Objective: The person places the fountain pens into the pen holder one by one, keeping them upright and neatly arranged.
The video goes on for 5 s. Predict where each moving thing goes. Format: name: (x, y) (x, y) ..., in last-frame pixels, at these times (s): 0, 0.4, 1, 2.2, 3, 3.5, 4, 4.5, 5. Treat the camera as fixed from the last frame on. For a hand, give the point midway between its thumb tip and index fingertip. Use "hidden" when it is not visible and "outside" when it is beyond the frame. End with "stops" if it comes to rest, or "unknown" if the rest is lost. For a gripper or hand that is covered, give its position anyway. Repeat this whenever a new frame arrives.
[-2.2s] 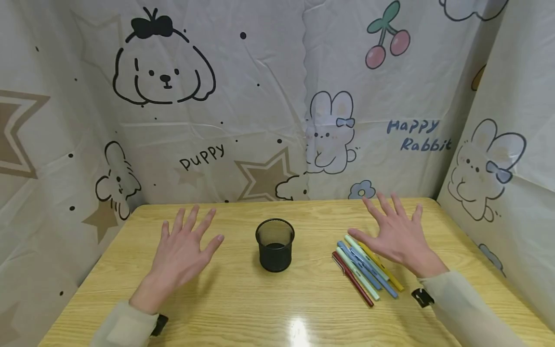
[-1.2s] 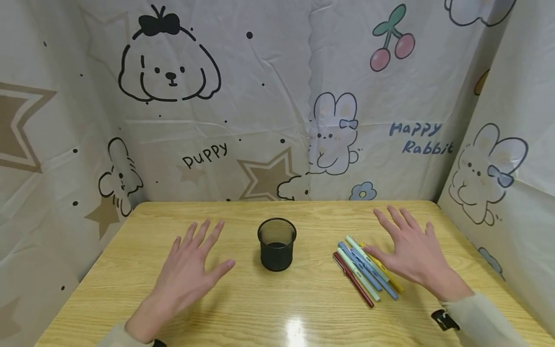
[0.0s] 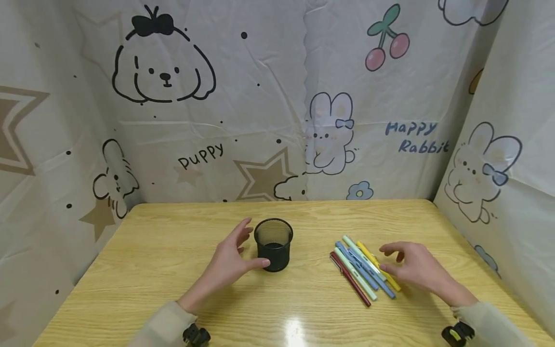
yellow fountain pen: (378, 266) (378, 266) (379, 265) (385, 262) (385, 263) (386, 263) (384, 253) (368, 238) (345, 227)
left hand: (261, 236) (266, 234) (268, 234) (273, 241) stops
right hand: (375, 257) (375, 262) (379, 266) (380, 262) (378, 262) (381, 261) (379, 252) (363, 237) (341, 225)

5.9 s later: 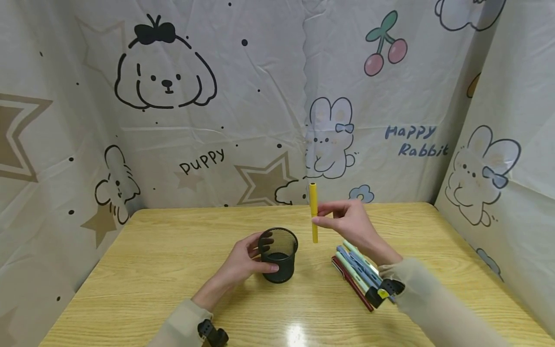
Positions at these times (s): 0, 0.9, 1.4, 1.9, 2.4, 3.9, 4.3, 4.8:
yellow fountain pen: (314, 213) (285, 219) (276, 230) (274, 233) (272, 237) (273, 249) stops
right hand: (311, 215) (282, 221) (274, 231) (272, 235) (270, 238) (345, 234) (357, 245) (363, 255)

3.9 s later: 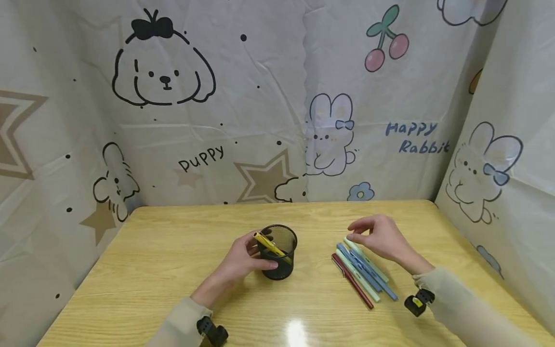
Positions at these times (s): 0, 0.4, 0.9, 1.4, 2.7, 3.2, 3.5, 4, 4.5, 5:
pale green fountain pen: (366, 259) (366, 259) (366, 259) (366, 258) (379, 262) (382, 262) (381, 263) (383, 264) (377, 257) (365, 250)
right hand: (345, 231) (357, 242) (363, 253) (363, 257) (374, 260) (376, 262) (375, 262) (376, 262) (371, 255) (357, 247)

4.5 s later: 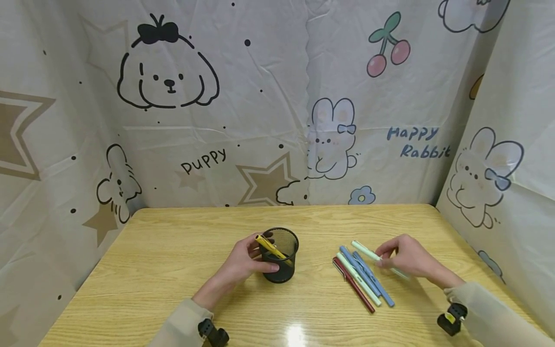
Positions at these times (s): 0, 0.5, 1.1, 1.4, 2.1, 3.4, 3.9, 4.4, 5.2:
pale green fountain pen: (380, 260) (367, 252) (343, 244) (332, 241) (308, 226) (283, 226) (282, 230) (282, 233) (273, 249)
right hand: (372, 258) (359, 250) (339, 241) (328, 239) (306, 226) (281, 224) (279, 228) (280, 230) (285, 229)

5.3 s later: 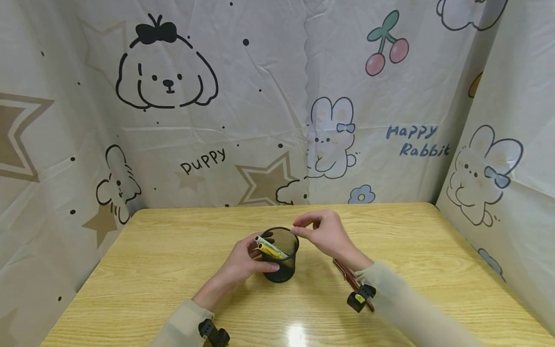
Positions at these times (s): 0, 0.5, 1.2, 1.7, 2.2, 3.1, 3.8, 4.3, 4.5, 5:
blue fountain pen: (367, 269) (367, 269) (367, 269) (367, 269) (367, 269) (379, 279) (384, 274) (385, 275) (385, 275) (393, 276)
right hand: (292, 227) (333, 232) (354, 250) (361, 260) (368, 270) (368, 273) (374, 271) (372, 270) (374, 271) (379, 271)

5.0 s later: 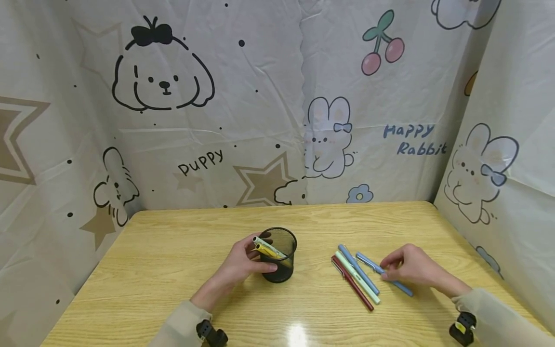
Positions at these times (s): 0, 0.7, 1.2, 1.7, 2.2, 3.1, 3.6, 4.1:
blue fountain pen: (384, 274) (385, 275) (385, 275) (386, 274) (380, 268) (351, 247) (333, 241) (315, 232)
right hand: (377, 271) (376, 272) (376, 273) (379, 273) (372, 266) (347, 246) (330, 240) (313, 233)

